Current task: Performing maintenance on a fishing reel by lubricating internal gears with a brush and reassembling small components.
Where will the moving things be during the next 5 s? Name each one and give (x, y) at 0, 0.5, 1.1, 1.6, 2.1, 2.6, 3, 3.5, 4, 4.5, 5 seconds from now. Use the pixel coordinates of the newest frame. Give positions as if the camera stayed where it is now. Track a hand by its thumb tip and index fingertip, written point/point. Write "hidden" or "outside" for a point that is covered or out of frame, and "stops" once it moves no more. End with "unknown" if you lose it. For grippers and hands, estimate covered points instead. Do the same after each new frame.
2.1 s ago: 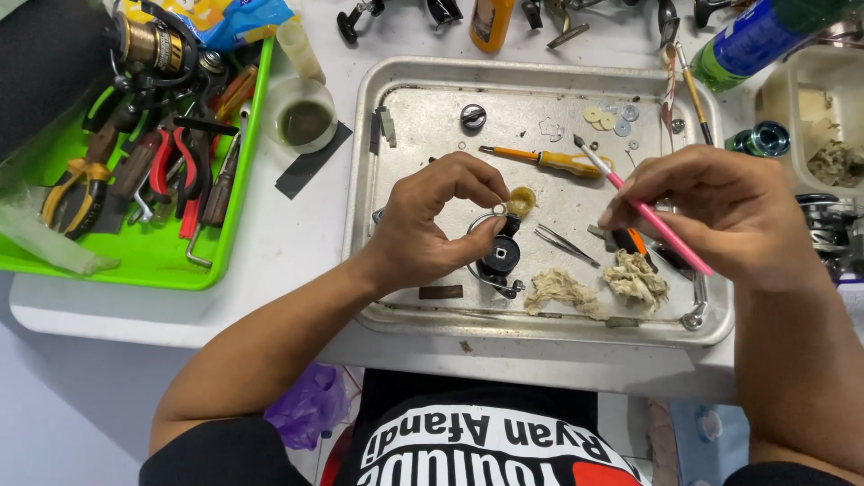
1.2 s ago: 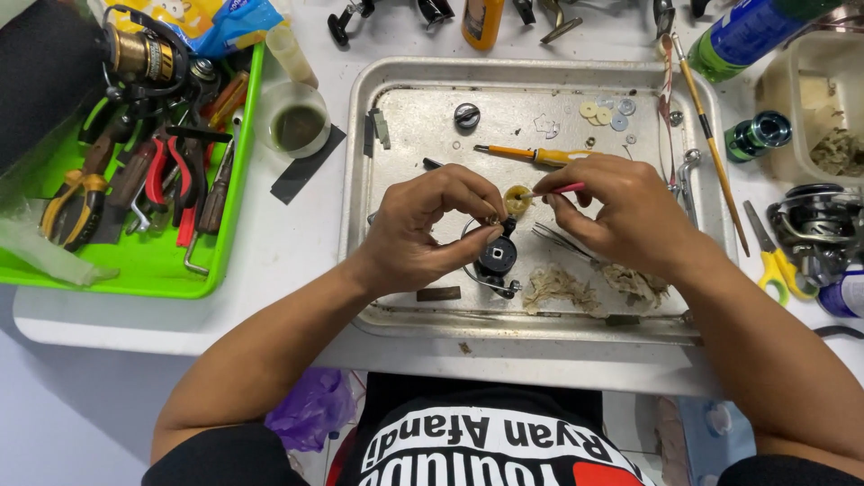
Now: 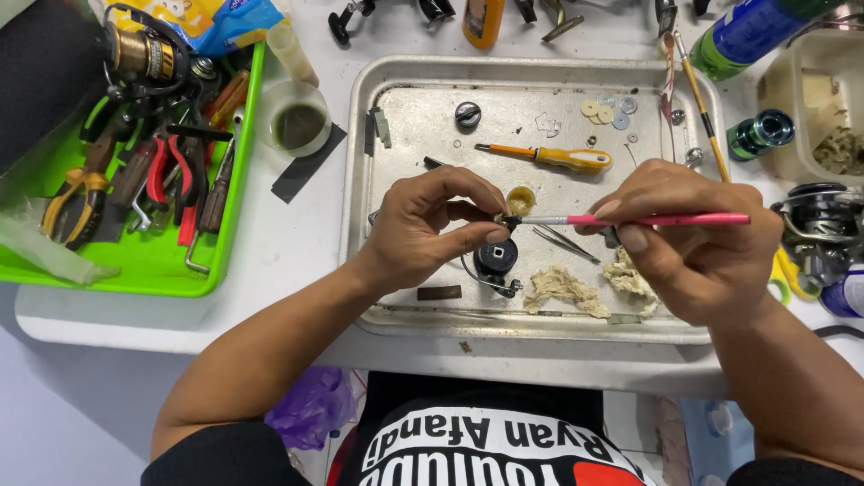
pink-handled brush: (628, 220) (595, 247) (596, 254) (596, 245) (590, 248) (646, 199) (600, 146) (564, 188) (563, 189) (570, 188) (570, 188)
small brass line roller: (499, 219) (499, 223) (498, 225) (499, 229) (498, 220) (467, 179) (433, 139) (452, 158) (454, 161) stops
larger crumpled stained tissue: (625, 278) (625, 278) (625, 278) (625, 278) (625, 278) (625, 278) (625, 278) (625, 278) (625, 278) (638, 275) (643, 275)
black and orange screwdriver: (629, 236) (629, 236) (629, 236) (629, 236) (629, 236) (629, 236) (629, 236) (629, 236) (629, 236) (629, 236) (638, 213)
left hand: (501, 236)/(496, 210) (501, 241)/(494, 214) (498, 236)/(498, 218) (503, 247)/(495, 223) (498, 233)/(498, 211) (456, 177)/(468, 172) (439, 152)/(421, 136) (459, 172)/(443, 154) (461, 175)/(446, 155) (464, 177)/(449, 155) (459, 182)/(445, 159)
right hand: (625, 228)/(610, 210) (580, 252)/(588, 231) (588, 259)/(588, 246) (588, 247)/(595, 234) (586, 255)/(594, 232) (669, 208)/(666, 190) (621, 160)/(614, 112) (574, 197)/(567, 175) (576, 204)/(583, 194) (636, 288)/(638, 277) (641, 235)/(670, 208)

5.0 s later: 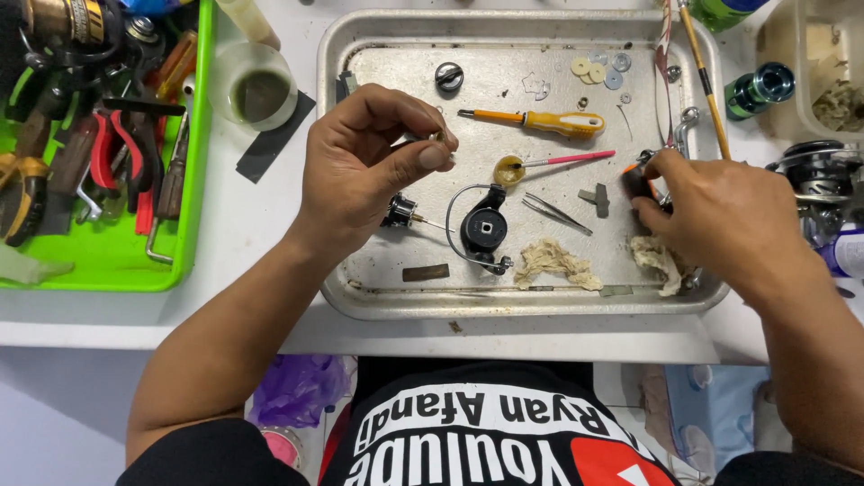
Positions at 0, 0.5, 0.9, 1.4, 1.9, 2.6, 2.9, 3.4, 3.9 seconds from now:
small brass line roller: (436, 138) (441, 138) (437, 138) (434, 137) (433, 139) (433, 135) (427, 127) (413, 118) (412, 116)
crumpled stained tissue: (555, 263) (555, 263) (611, 203) (580, 275) stops
larger crumpled stained tissue: (656, 261) (656, 261) (656, 261) (653, 254) (675, 273) (637, 277) stops
black and orange screwdriver: (639, 184) (642, 186) (642, 186) (642, 186) (642, 186) (718, 171) (654, 245) (651, 242) (647, 238)
left hand: (442, 157)/(425, 130) (446, 156)/(428, 131) (440, 158)/(423, 129) (440, 159)/(422, 130) (440, 159)/(422, 130) (437, 152)/(425, 127) (431, 142)/(419, 122) (413, 131)/(405, 111) (414, 129)/(402, 109)
right hand: (636, 204)/(666, 174) (582, 252)/(590, 220) (645, 230)/(649, 210) (659, 272)/(653, 233) (689, 272)/(678, 236) (701, 202)/(722, 179) (650, 260)/(656, 241) (595, 207)/(612, 201) (628, 178)/(619, 161)

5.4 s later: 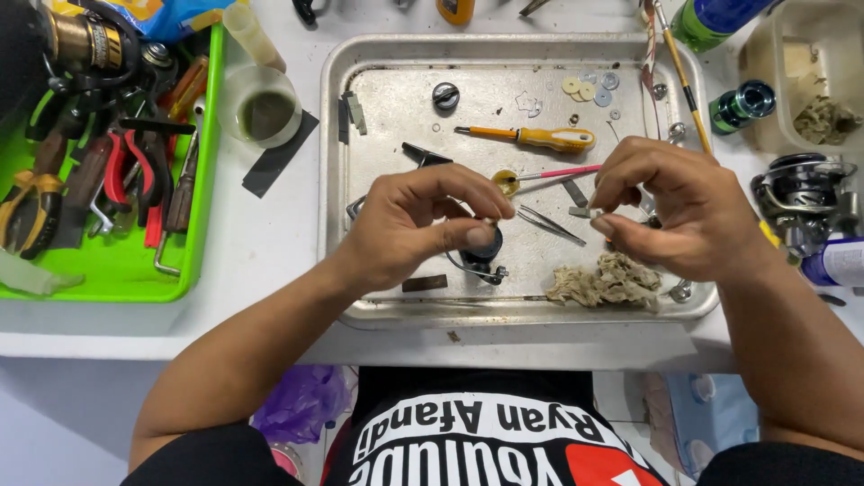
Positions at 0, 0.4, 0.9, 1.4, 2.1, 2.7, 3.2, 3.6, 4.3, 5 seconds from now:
small brass line roller: (490, 223) (509, 286) (505, 264) (505, 239) (506, 241) (506, 241) (506, 240) (507, 239) (507, 247) (482, 248)
tiny white bushing: (597, 213) (571, 230) (562, 230) (528, 244) (514, 244) hidden hidden hidden hidden hidden
left hand: (491, 238)/(493, 217) (512, 301)/(517, 282) (511, 280)/(512, 260) (506, 255)/(505, 234) (508, 256)/(504, 235) (508, 257)/(508, 237) (508, 264)/(511, 250) (498, 246)/(507, 226) (502, 259)/(506, 237) (470, 259)/(473, 233)
right hand: (597, 223)/(602, 206) (576, 238)/(580, 218) (560, 231)/(577, 216) (526, 245)/(540, 233) (514, 244)/(525, 231) (523, 249)/(519, 234) (514, 260)/(523, 232) (523, 245)/(534, 229) (522, 256)/(520, 246) (566, 161)/(572, 140)

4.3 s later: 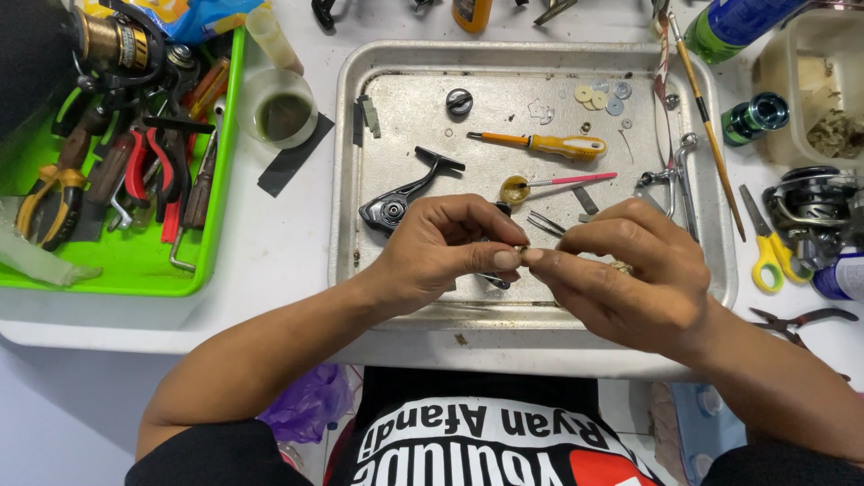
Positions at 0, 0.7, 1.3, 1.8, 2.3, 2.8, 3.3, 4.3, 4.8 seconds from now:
pink-handled brush: (567, 181) (567, 181) (554, 181) (588, 209) (653, 264) (596, 302) (573, 300) (608, 282) (584, 297)
small brass line roller: (520, 251) (496, 251) (493, 231) (492, 219) (490, 215) (494, 216) stops
left hand: (515, 262)/(519, 241) (483, 262)/(487, 235) (487, 236)/(492, 219) (485, 231)/(473, 212) (483, 229)/(471, 212) (486, 231)/(477, 214) stops
right hand: (535, 260)/(534, 250) (579, 167)/(585, 147) (560, 186)/(563, 171) (591, 222)/(611, 178) (609, 261)/(612, 244) (567, 281)/(573, 265) (547, 280)/(565, 264) (594, 269)/(598, 245) (569, 278)/(581, 263)

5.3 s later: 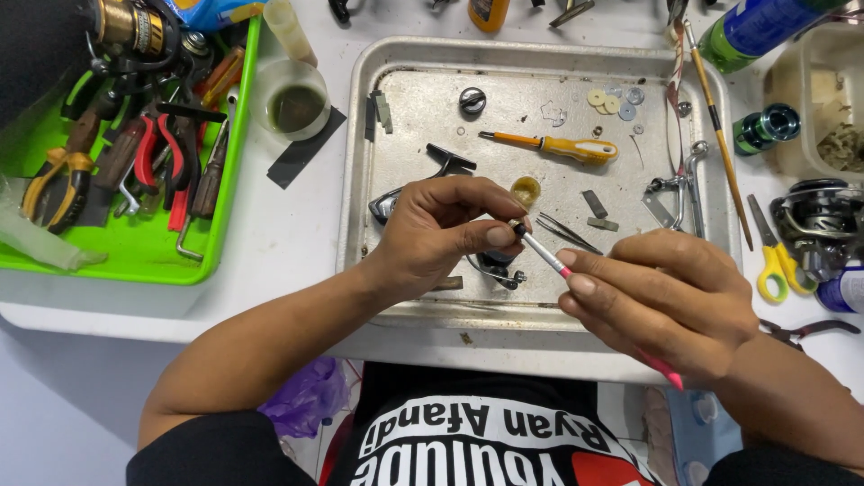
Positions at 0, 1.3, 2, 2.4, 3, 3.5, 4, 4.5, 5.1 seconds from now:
pink-handled brush: (598, 305) (675, 259) (609, 262) (613, 270) (650, 283) (622, 287) (637, 289) (639, 273) (638, 274)
small brass line roller: (514, 224) (521, 234) (520, 234) (517, 228) (506, 226) (509, 231) (517, 240) (521, 244) (503, 212)
left hand: (506, 238)/(513, 213) (522, 243)/(517, 222) (525, 247)/(513, 230) (510, 243)/(502, 215) (499, 239)/(490, 220) (501, 243)/(495, 226) (510, 254)/(503, 240) (513, 257)/(506, 244) (491, 220)/(496, 186)
right hand: (567, 289)/(580, 277) (627, 250)/(621, 236) (590, 288)/(570, 256) (592, 299)/(573, 265) (633, 289)/(603, 260) (589, 296)/(588, 266) (577, 275)/(593, 255) (603, 262)/(596, 268) (600, 266)/(601, 255)

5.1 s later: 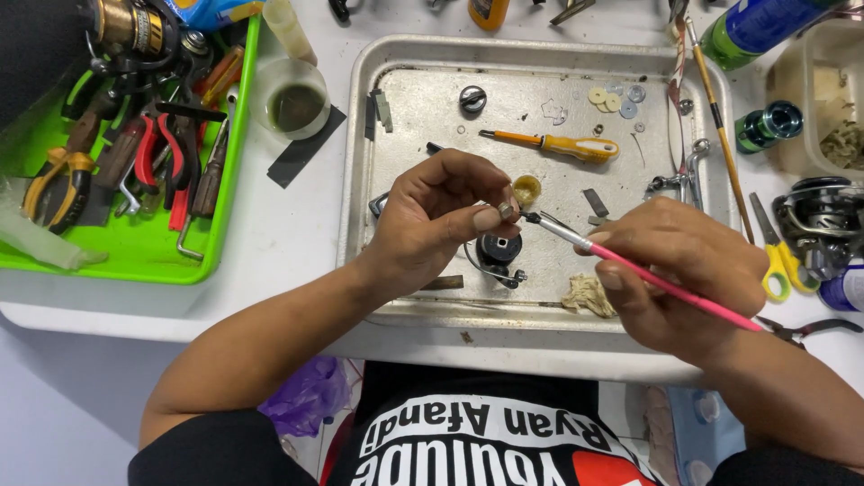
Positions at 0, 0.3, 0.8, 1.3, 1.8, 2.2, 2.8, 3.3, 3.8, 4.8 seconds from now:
pink-handled brush: (641, 271) (611, 285) (598, 286) (595, 294) (582, 299) (586, 297) (595, 298) (657, 268) (637, 266) (636, 282)
small brass line roller: (505, 209) (506, 214) (506, 207) (505, 215) (506, 213) (508, 213) (509, 214) (510, 215) (514, 218) (525, 226)
left hand: (492, 218)/(498, 183) (495, 222)/(502, 201) (493, 219)/(489, 202) (497, 230)/(490, 213) (497, 226)/(488, 214) (498, 225)/(489, 214) (500, 226)/(490, 215) (500, 228)/(496, 212) (506, 235)/(503, 212) (523, 241)/(527, 210)
right hand: (603, 264)/(604, 253) (573, 271)/(579, 251) (564, 267)/(579, 247) (567, 274)/(570, 258) (549, 277)/(560, 261) (554, 279)/(561, 259) (565, 276)/(566, 263) (633, 250)/(617, 240) (609, 251)/(600, 239) (583, 258)/(596, 255)

